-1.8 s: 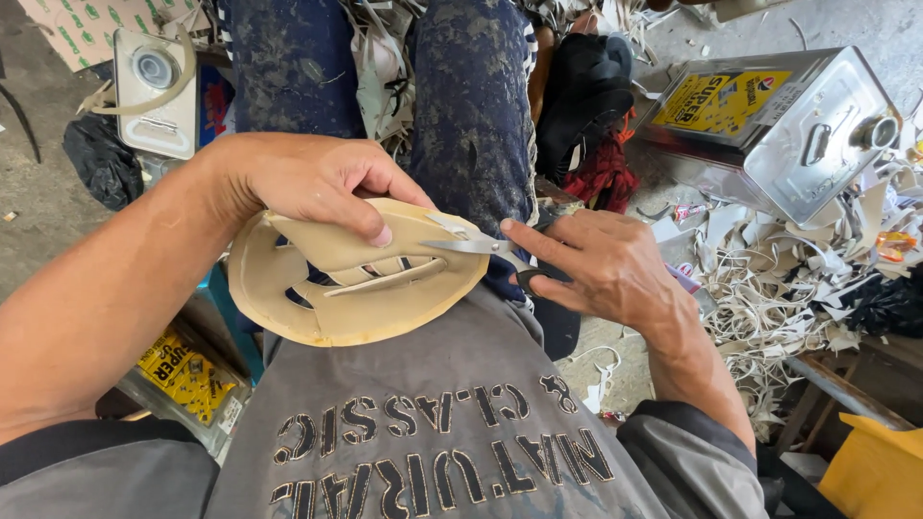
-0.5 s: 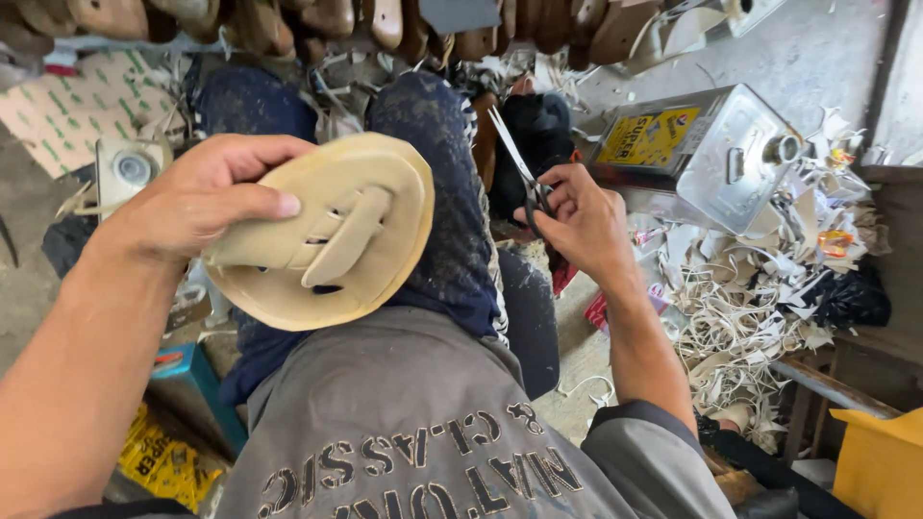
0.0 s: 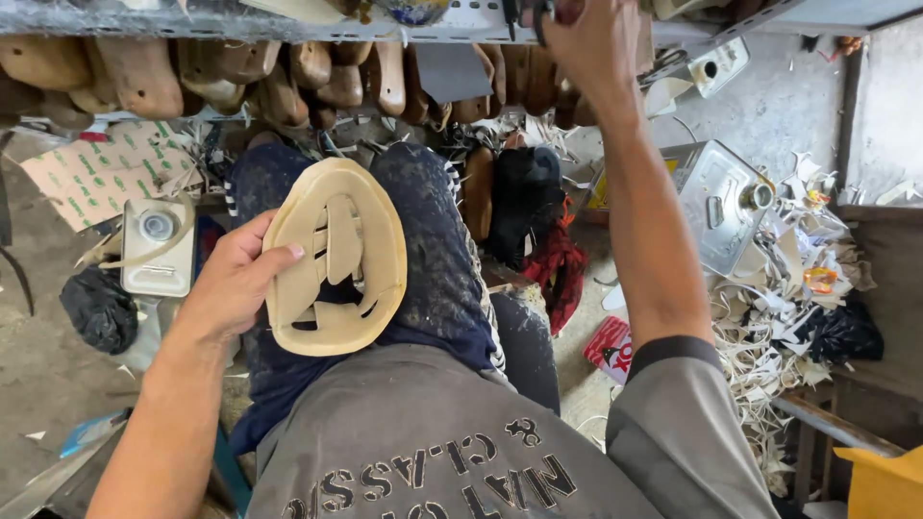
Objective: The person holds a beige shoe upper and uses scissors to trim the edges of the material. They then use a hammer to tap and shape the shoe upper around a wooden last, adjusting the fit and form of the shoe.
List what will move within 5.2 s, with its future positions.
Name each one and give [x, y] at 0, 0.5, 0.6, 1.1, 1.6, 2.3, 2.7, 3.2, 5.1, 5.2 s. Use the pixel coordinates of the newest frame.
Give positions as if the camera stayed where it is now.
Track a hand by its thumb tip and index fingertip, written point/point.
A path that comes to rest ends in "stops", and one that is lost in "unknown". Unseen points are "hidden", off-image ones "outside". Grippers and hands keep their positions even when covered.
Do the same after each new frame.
beige shoe upper: [336, 257] [342, 261] [339, 264] [371, 242] [358, 244] [296, 235] [298, 233] [327, 240] [359, 252] [410, 244]
black-handled scissors: [542, 17] outside outside hidden hidden hidden hidden outside stops
left hand: [294, 254]/[304, 218] [281, 275]/[289, 231] [283, 282]/[290, 238] [288, 280]/[286, 254] [235, 264]/[263, 211] [288, 268]/[301, 218] [270, 258]/[296, 217] [303, 277]/[323, 240] unknown
right hand: [533, 20]/[564, 17] outside outside [474, 231]/[442, 214] [453, 257]/[445, 195] [486, 238]/[505, 205] [449, 266]/[473, 203] [434, 269]/[438, 214] [428, 280]/[432, 240] [479, 280]/[492, 241]

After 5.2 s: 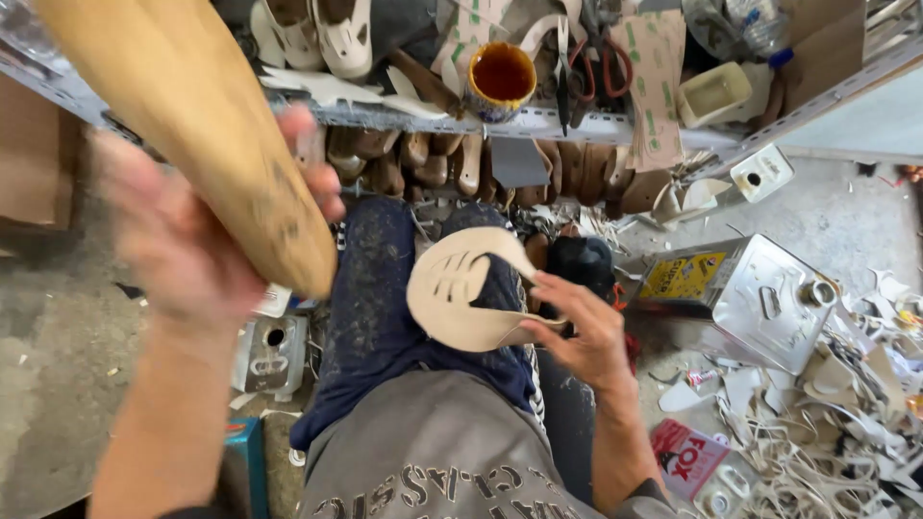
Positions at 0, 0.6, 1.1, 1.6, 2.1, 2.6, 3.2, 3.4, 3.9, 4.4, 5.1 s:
beige shoe upper: [470, 288] [607, 254] [428, 269] [411, 264] [421, 261] [417, 269] [417, 270] [418, 269] [414, 267] [416, 262] [420, 276]
wooden shoe last: [209, 130] [430, 259] [441, 273] [426, 266] [433, 265] [428, 271] [426, 272] [429, 270] [425, 271] [426, 266] [431, 278]
left hand: [152, 161]/[242, 99] [423, 276]/[438, 272] [344, 265]/[364, 255] [360, 274]/[354, 272] [345, 268]/[345, 268] [344, 273]/[344, 272] [341, 269]/[344, 278] [342, 268]/[343, 278] [328, 270]/[328, 276] [331, 264]/[333, 265] [345, 274]/[347, 283]
right hand: [523, 325]/[537, 292] [639, 285]/[672, 271] [493, 290]/[507, 278] [472, 295]/[495, 232] [494, 296]/[499, 252] [490, 298]/[490, 258] [493, 297]/[492, 258] [494, 297]/[496, 258] [491, 303]/[499, 246] [495, 298]/[500, 249] [503, 310]/[501, 267]

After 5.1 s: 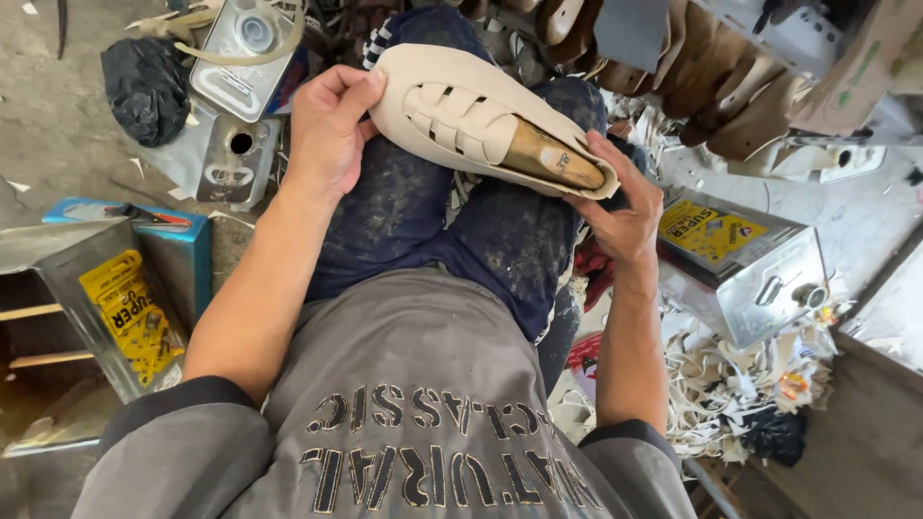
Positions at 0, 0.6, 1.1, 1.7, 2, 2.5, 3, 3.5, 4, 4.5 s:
beige shoe upper: [479, 120] [498, 121] [549, 116] [650, 210] [663, 230] [625, 106] [518, 59] [455, 72] [413, 26] [405, 24]
wooden shoe last: [493, 128] [514, 128] [565, 113] [636, 223] [652, 234] [613, 134] [494, 108] [455, 96] [413, 46] [405, 41]
left hand: [371, 79]/[370, 93] [398, 81]/[397, 96] [434, 96]/[436, 107] [649, 247]/[692, 133] [641, 248]/[701, 204] [597, 126]/outside [452, 69]/outside [416, 97]/outside [409, 66]/outside [394, 63]/outside
right hand: [564, 199]/[590, 145] [570, 187]/[634, 140] [447, 101]/[455, 63] [627, 211]/[667, 148] [647, 232]/[675, 182] [683, 258]/[697, 136] [589, 207]/[620, 131] [510, 203]/[539, 103] outside outside

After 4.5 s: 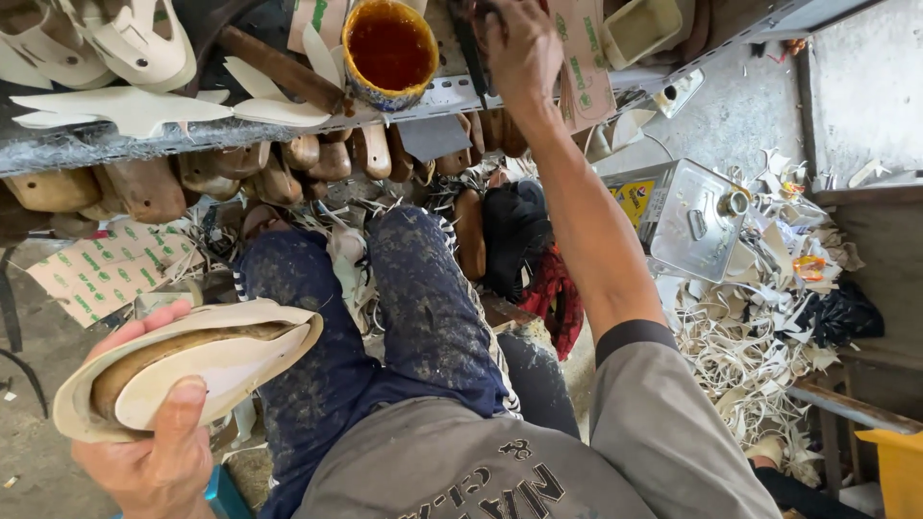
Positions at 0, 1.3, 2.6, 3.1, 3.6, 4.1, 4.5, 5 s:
beige shoe upper: [187, 363] [164, 373] [279, 383] [309, 394] [314, 390] [269, 386] [276, 391] [225, 368]
wooden shoe last: [195, 372] [174, 374] [258, 383] [283, 382] [273, 383] [230, 391] [223, 400] [164, 390]
dark metal hammer-headed lasting pliers: hidden hidden [435, 386] [439, 449] [452, 450] [385, 432] [391, 435] [335, 397]
left hand: [196, 390]/[135, 330] [174, 391]/[113, 335] [312, 398]/[279, 355] [349, 412]/[347, 375] [342, 415]/[334, 373] [298, 420]/[262, 378] [284, 437]/[250, 389] [230, 421]/[177, 370]

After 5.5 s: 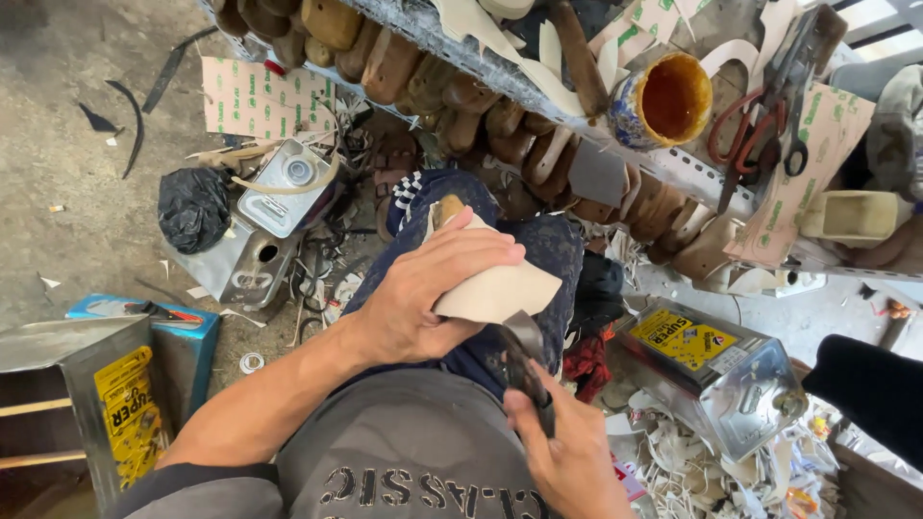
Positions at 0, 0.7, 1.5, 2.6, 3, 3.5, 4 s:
beige shoe upper: [490, 277] [483, 252] [479, 273] [454, 372] [444, 254] [468, 243] [543, 242]
wooden shoe last: [470, 257] [470, 248] [473, 268] [449, 343] [441, 269] [458, 256] [542, 251]
dark metal hammer-headed lasting pliers: [525, 363] [510, 323] [505, 346] [541, 372] [535, 348] [518, 266] [586, 342]
left hand: [484, 318]/[514, 257] [468, 293]/[502, 222] [483, 307]/[499, 257] [483, 441]/[471, 394] [444, 250]/[450, 201] [472, 264]/[482, 194] [506, 286]/[528, 211]
right hand: [514, 395]/[514, 370] [502, 354]/[512, 324] [503, 371]/[505, 340] [520, 399]/[517, 372] [524, 384]/[525, 352] [510, 310]/[530, 271] [559, 367]/[557, 348]

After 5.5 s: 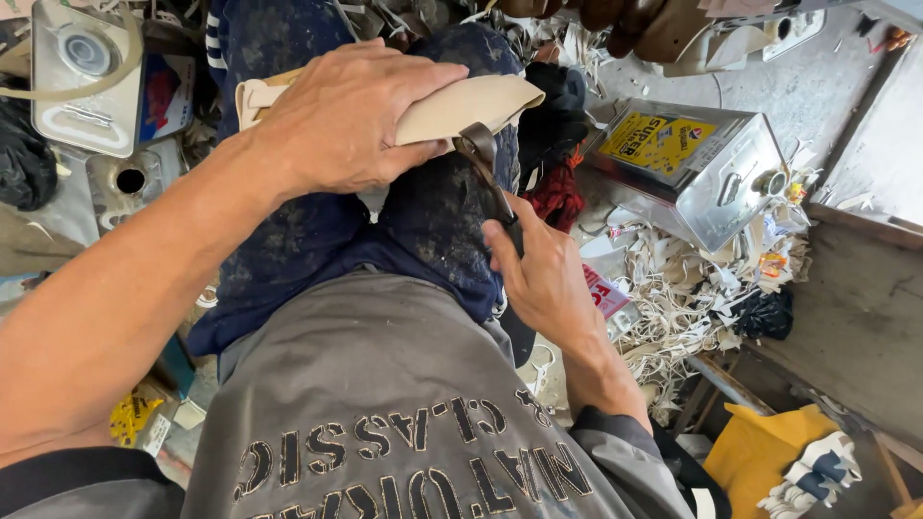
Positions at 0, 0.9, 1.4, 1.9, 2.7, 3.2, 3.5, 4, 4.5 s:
beige shoe upper: [418, 108] [425, 101] [426, 94] [424, 96] [427, 100] [430, 105] [344, 77] [329, 121] [336, 125]
wooden shoe last: [389, 112] [404, 111] [406, 106] [398, 96] [402, 111] [406, 115] [344, 84] [326, 113] [334, 117]
dark metal hammer-headed lasting pliers: [492, 180] [485, 149] [481, 148] [478, 176] [484, 192] [478, 149] [554, 182] [384, 224] [389, 232]
left hand: [434, 147]/[457, 69] [433, 113]/[462, 56] [434, 114]/[463, 50] [427, 140]/[472, 52] [454, 98]/[446, 63] [445, 128]/[456, 68] [324, 110]/[299, 40] [283, 186]/[256, 120] [295, 190]/[268, 136]
right hand: [493, 228]/[505, 195] [487, 193]/[494, 158] [482, 183]/[491, 151] [480, 202]/[490, 175] [483, 243]/[493, 180] [488, 204]/[517, 148] [510, 225]/[519, 187] [397, 262]/[392, 222] [397, 270]/[389, 230]

